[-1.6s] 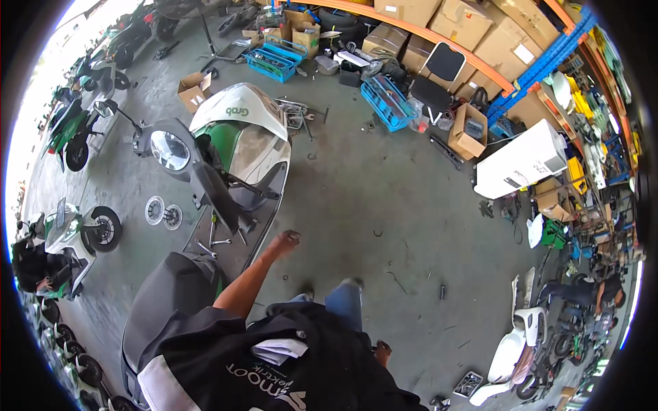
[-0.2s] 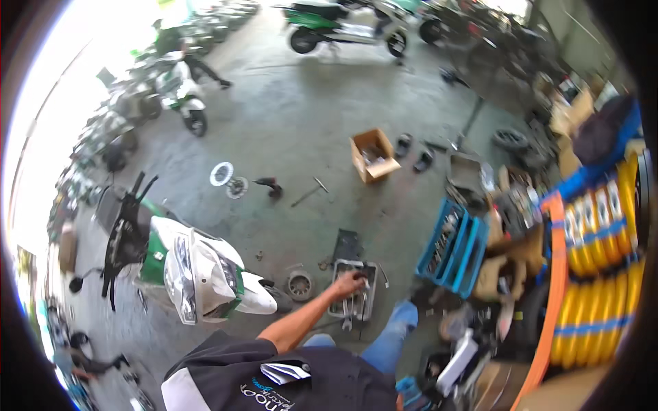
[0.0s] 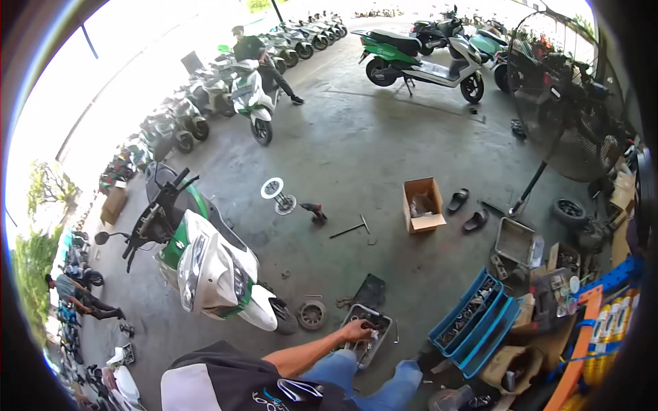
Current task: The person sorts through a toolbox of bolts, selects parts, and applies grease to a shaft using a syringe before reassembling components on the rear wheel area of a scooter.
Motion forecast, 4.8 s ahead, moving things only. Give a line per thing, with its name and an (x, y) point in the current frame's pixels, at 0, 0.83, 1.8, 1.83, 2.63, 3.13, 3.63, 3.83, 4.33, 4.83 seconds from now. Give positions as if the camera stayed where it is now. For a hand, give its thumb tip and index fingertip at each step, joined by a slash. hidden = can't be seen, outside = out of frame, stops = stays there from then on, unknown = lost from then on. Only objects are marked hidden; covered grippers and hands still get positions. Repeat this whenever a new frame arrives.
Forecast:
left hand: (372, 332)/(374, 329) (440, 321)/(435, 318) (451, 292)/(445, 295) (450, 293)/(444, 295) (428, 311)/(422, 307) (427, 312)/(423, 309) (426, 312)/(420, 308) (424, 312)/(419, 308) (421, 312)/(417, 310) (419, 313)/(415, 311)
right hand: (442, 373)/(442, 374) (471, 343)/(478, 341) (435, 298)/(441, 296) (434, 299)/(440, 297) (432, 329)/(433, 329) (431, 327)/(432, 326) (431, 326)/(436, 320) (434, 326)/(438, 319) (432, 327)/(436, 322) (431, 329)/(436, 326)

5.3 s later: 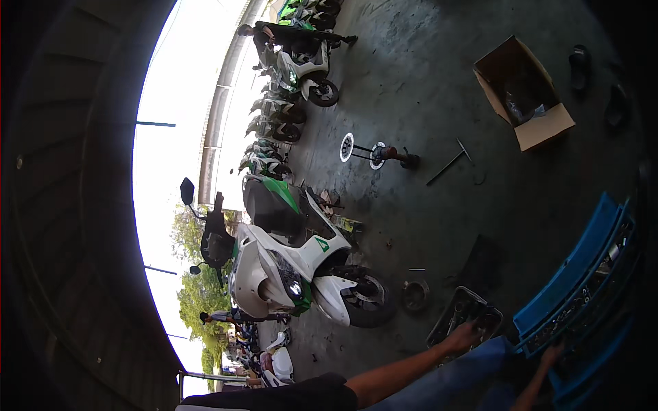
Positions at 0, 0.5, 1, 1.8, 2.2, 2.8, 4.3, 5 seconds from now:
small silver wrench: hidden hidden outside (253, 369) (240, 330) (232, 292) (255, 222) (277, 217)
left hand: (483, 333)/(483, 326) (472, 344)/(475, 338) outside (255, 370)/(263, 372) (232, 338)/(241, 341) (229, 289)/(233, 288) (257, 225)/(258, 228) (285, 212)/(289, 209)
right hand: (557, 336)/(562, 331) (561, 339)/(568, 337) outside (240, 357)/(249, 355) (237, 333)/(243, 336) (231, 295)/(236, 298) (254, 221)/(258, 221) (276, 217)/(276, 217)

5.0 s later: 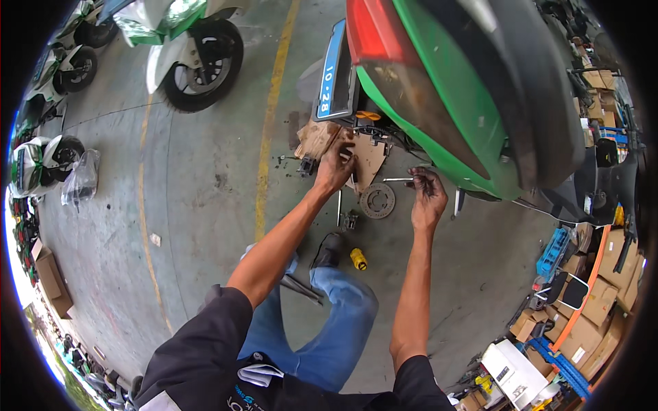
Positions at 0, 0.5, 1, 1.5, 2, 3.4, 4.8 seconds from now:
small silver wrench: (399, 180) (391, 119) (380, 122) (384, 122) (382, 122) (381, 122) hidden
left hand: (357, 161)/(352, 147) (369, 127)/(370, 114) (375, 130)/(370, 116) (373, 129)/(368, 114) (370, 127)/(372, 119) (393, 123)/(400, 116) (399, 135)/(399, 120)
right hand: (415, 178)/(416, 176) (405, 122)/(404, 118) (392, 115)/(390, 113) (394, 118)/(395, 115) (392, 118)/(389, 113) (390, 124)/(399, 109) (344, 175)/(348, 168)

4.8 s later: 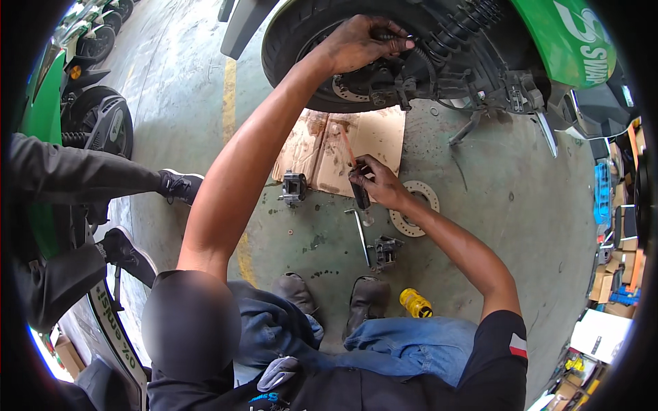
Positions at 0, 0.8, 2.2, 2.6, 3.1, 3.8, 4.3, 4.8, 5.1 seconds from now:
dark syringe with clear tube: (359, 190) (393, 124) (461, 216) (481, 223) (477, 221) (472, 219) (472, 219) (468, 219) (462, 216)
left hand: (415, 49)/(402, 39) (452, 73)/(444, 71) (499, 107)/(486, 140) (521, 119)/(509, 152) (519, 122)/(505, 154) (514, 125)/(497, 152) (513, 126)/(497, 153) (513, 127)/(501, 157) (502, 119)/(500, 152)
right hand: (352, 180)/(356, 168) (404, 107)/(405, 87) (464, 240)/(443, 212) (477, 258)/(482, 239) (473, 255)/(477, 239) (469, 251)/(469, 240) (467, 251)/(469, 241) (467, 249)/(467, 238) (463, 247)/(464, 234)

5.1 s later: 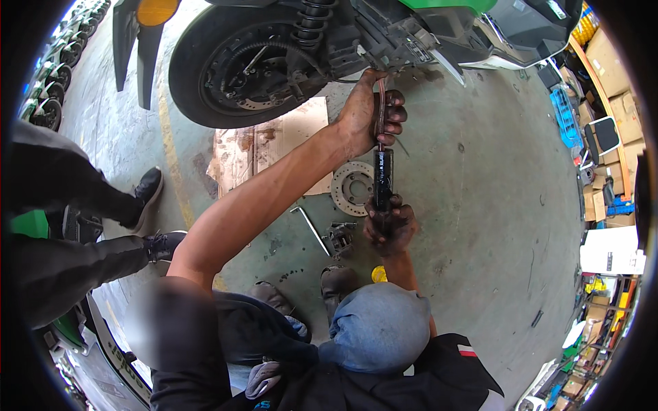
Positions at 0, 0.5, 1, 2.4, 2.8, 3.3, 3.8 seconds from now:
dark syringe with clear tube: (383, 180) (379, 178) (380, 180) (295, 141) (292, 138) stops
left hand: (384, 73)/(393, 104) (375, 69)/(385, 103) (379, 71)/(382, 102) (257, 79)/(269, 84) (253, 77)/(264, 82) stops
right hand: (400, 210)/(393, 197) (396, 210)/(386, 199) (398, 212)/(371, 198) (281, 139)/(288, 127) (278, 135)/(285, 121) stops

